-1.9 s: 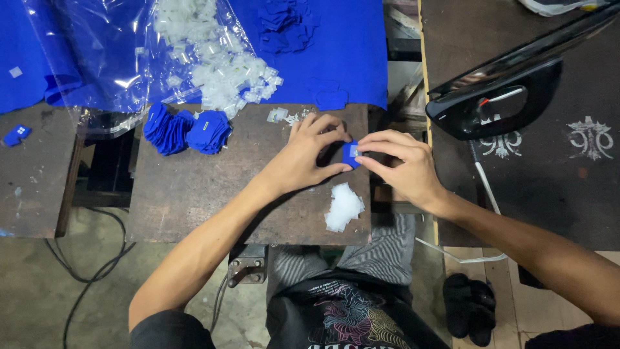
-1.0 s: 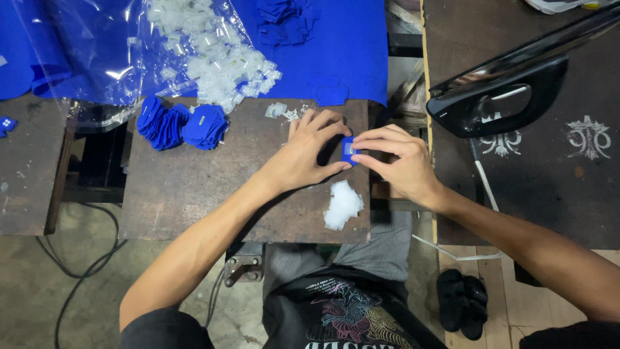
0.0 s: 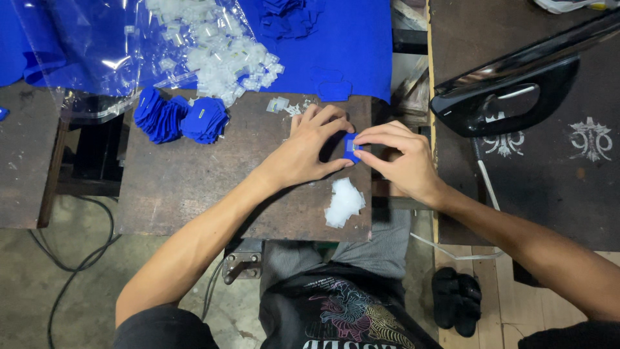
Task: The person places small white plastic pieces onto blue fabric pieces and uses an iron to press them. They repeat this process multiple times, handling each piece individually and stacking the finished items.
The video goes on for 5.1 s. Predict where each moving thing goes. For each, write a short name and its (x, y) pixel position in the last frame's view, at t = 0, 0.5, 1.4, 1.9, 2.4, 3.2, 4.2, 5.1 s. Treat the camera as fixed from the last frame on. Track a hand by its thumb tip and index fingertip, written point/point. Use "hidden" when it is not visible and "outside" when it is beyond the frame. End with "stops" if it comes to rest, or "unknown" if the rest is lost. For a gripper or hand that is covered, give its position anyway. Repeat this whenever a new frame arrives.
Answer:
black electric iron: (515, 79) (515, 79) (515, 79) (515, 79) (515, 79) (517, 79) (430, 144) (426, 146)
left hand: (349, 166)/(351, 134) (348, 166)/(351, 135) (350, 166)/(351, 134) (350, 166)/(351, 135) (350, 166)/(350, 135) (355, 163)/(354, 134) (355, 167)/(322, 115) (355, 167)/(324, 118)
right hand: (356, 150)/(354, 144) (355, 151)/(353, 145) (355, 153)/(354, 143) (355, 154)/(356, 141) (363, 146)/(366, 129) (528, 98)/(537, 99) (432, 143)/(421, 107) (423, 150)/(413, 118)

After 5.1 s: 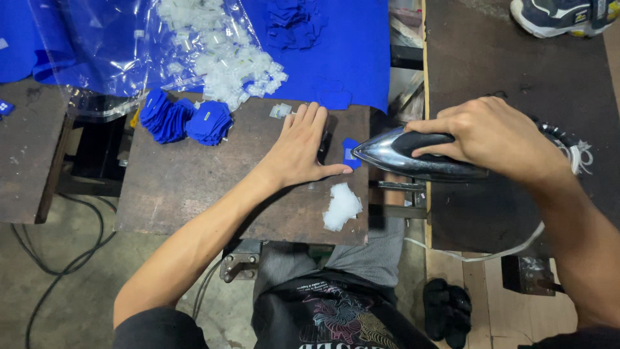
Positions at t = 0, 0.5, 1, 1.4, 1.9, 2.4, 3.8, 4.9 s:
black electric iron: (422, 155) (421, 155) (421, 156) (422, 156) (423, 154) (423, 156) (477, 90) (509, 89)
left hand: (354, 173)/(326, 125) (354, 173)/(325, 121) (355, 173)/(326, 123) (354, 173)/(326, 124) (354, 173)/(325, 125) (354, 174)/(325, 125) (354, 172)/(333, 122) (353, 173)/(354, 141)
right hand: (419, 158)/(410, 129) (422, 160)/(410, 130) (421, 161)/(408, 130) (421, 158)/(409, 131) (421, 158)/(410, 125) (421, 160)/(409, 129) (477, 74)/(510, 64) (531, 103)/(533, 104)

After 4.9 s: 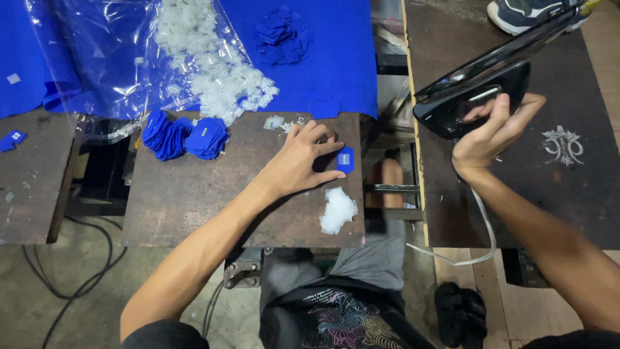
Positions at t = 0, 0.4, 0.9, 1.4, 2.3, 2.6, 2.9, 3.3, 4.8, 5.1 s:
small blue fabric piece: (345, 160) (345, 160) (344, 161) (348, 148) (328, 128) (283, 109) (216, 111) (208, 128) (198, 130) (198, 130)
left hand: (345, 176)/(345, 146) (346, 178)/(344, 152) (343, 180)/(344, 133) (343, 163)/(342, 124) (325, 148)/(329, 118) (289, 111)/(284, 98) (215, 123)/(212, 102) (203, 123)/(201, 115) (269, 129)/(268, 119) (275, 135)/(272, 124)
right hand: (507, 97)/(510, 98) (539, 107)/(584, 93) (350, 157)/(347, 124) (357, 146)/(357, 141) (358, 171)/(349, 170) (352, 207)/(342, 202) (355, 211)/(342, 203) (361, 199)/(347, 187) (327, 117)/(322, 107) (330, 114)/(327, 108)

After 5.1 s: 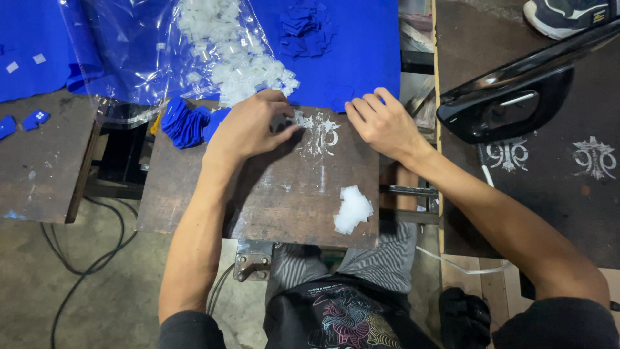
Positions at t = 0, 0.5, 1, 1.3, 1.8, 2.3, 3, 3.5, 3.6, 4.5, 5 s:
small blue fabric piece: hidden hidden (352, 110) (359, 147) (362, 146) (364, 159) stops
small translucent plastic label: hidden hidden (297, 121) (312, 133) (340, 161) (336, 155) (337, 154) (336, 152) (336, 153) (345, 161) (357, 164)
left hand: (295, 131)/(292, 119) (294, 131)/(291, 119) (295, 135)/(294, 121) (305, 144)/(303, 130) (336, 168)/(337, 156) (333, 163)/(333, 150) (335, 162)/(331, 149) (334, 161)/(331, 148) (333, 161)/(331, 148) (342, 170)/(342, 156) (358, 172)/(355, 161)
right hand: (353, 112)/(350, 106) (353, 111)/(353, 112) (356, 116)/(355, 114) (370, 151)/(365, 150) (375, 154)/(367, 147) (373, 162)/(369, 160) (368, 162)/(368, 157) (364, 168)/(359, 167) (365, 167)/(360, 166) (370, 161)/(361, 156) (364, 168)/(365, 152)

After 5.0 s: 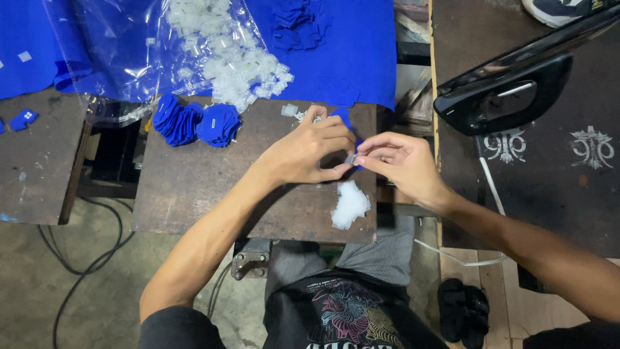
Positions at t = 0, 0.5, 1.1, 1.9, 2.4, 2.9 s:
left hand: (353, 167)/(349, 156) (356, 152)/(362, 142) (355, 152)/(363, 140) (355, 172)/(358, 141) stops

